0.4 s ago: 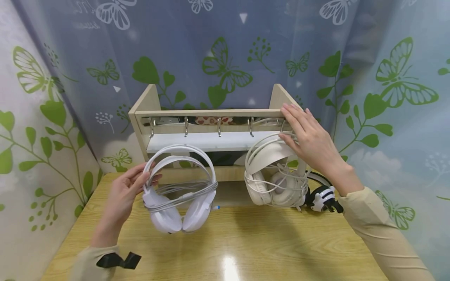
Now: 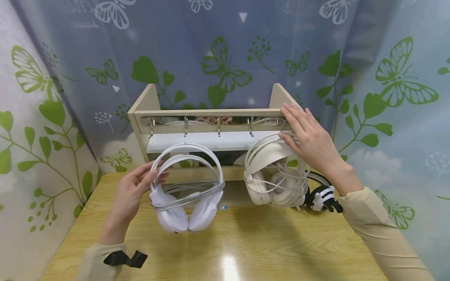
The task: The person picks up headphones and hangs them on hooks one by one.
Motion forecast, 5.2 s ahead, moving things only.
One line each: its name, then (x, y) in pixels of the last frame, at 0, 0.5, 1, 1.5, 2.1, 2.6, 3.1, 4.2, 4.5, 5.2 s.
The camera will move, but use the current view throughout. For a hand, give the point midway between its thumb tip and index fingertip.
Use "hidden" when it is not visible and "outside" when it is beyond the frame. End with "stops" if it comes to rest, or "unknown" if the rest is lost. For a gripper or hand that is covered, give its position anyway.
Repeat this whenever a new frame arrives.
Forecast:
white headphones with gray cable: (187, 189) (197, 188) (203, 187) (206, 186) (207, 183) (208, 176) (210, 173) (212, 172) stops
left hand: (164, 166) (173, 164) (177, 162) (180, 160) (181, 157) (182, 151) (184, 150) (186, 151) stops

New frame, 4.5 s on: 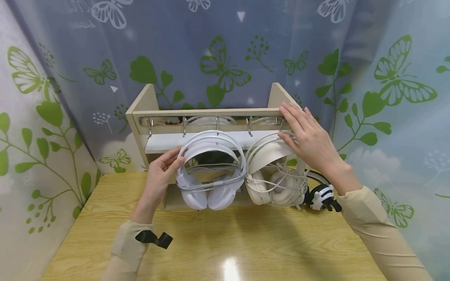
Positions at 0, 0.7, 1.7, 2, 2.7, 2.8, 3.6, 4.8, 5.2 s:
left hand: (185, 152) (186, 153) (162, 158) (146, 155) (121, 134) (120, 130) (136, 116) (140, 119) (140, 118)

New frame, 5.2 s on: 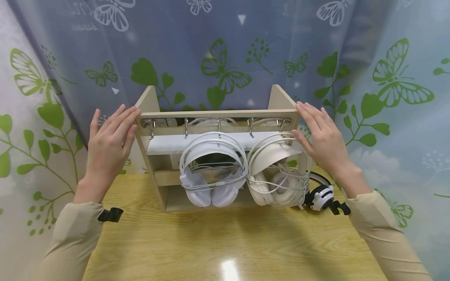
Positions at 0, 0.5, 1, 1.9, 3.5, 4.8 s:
right hand: (292, 120) (311, 117) (322, 120) (328, 139) (331, 169) (327, 183)

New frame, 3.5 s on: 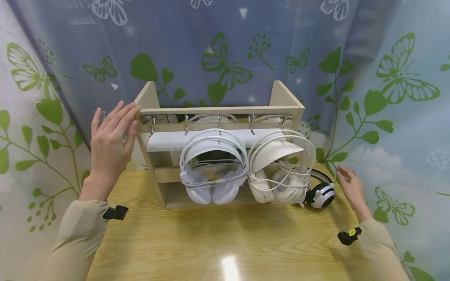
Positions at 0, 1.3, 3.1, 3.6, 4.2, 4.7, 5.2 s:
black and white headset: (319, 191) (317, 191) hidden hidden (319, 201) (319, 206) (319, 211)
right hand: (332, 167) (328, 180) unknown

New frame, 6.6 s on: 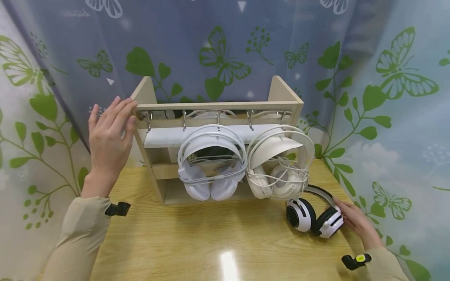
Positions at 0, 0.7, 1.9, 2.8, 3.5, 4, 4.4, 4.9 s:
black and white headset: (315, 212) (317, 214) (333, 212) (347, 205) (355, 196) (356, 195) (353, 192) (343, 187)
right hand: (329, 198) (328, 194) (348, 188) (369, 183) (381, 172) (385, 170) (381, 169) (370, 162)

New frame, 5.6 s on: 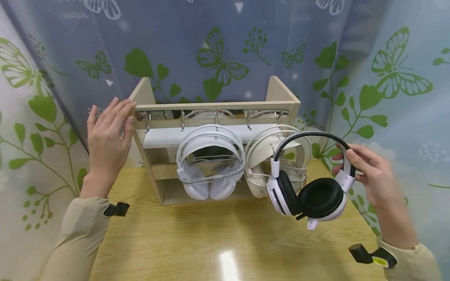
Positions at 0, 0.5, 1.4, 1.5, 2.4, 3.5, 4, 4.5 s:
black and white headset: (310, 179) (290, 177) (258, 174) (252, 174) (212, 180) (180, 181) (169, 179) (161, 173)
right hand: (336, 151) (314, 148) (281, 140) (275, 140) (237, 142) (202, 146) (190, 144) (182, 139)

